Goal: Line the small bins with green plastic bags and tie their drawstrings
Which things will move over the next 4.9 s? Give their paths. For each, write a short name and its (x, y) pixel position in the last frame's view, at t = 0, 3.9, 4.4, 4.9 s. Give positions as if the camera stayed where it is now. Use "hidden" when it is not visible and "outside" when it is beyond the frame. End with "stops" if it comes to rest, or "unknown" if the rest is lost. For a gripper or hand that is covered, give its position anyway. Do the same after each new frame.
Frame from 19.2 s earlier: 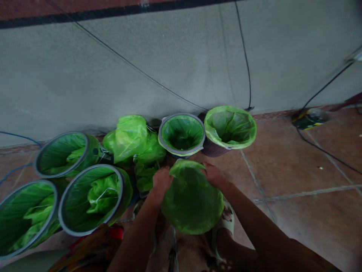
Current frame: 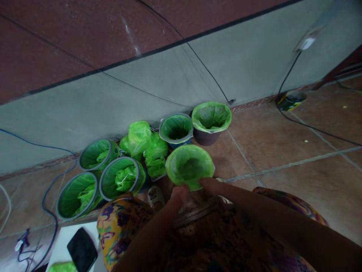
small white plastic bin: (190, 170) hidden (240, 151) (252, 131)
green plastic bin bag: (190, 167) hidden (238, 150) (252, 128)

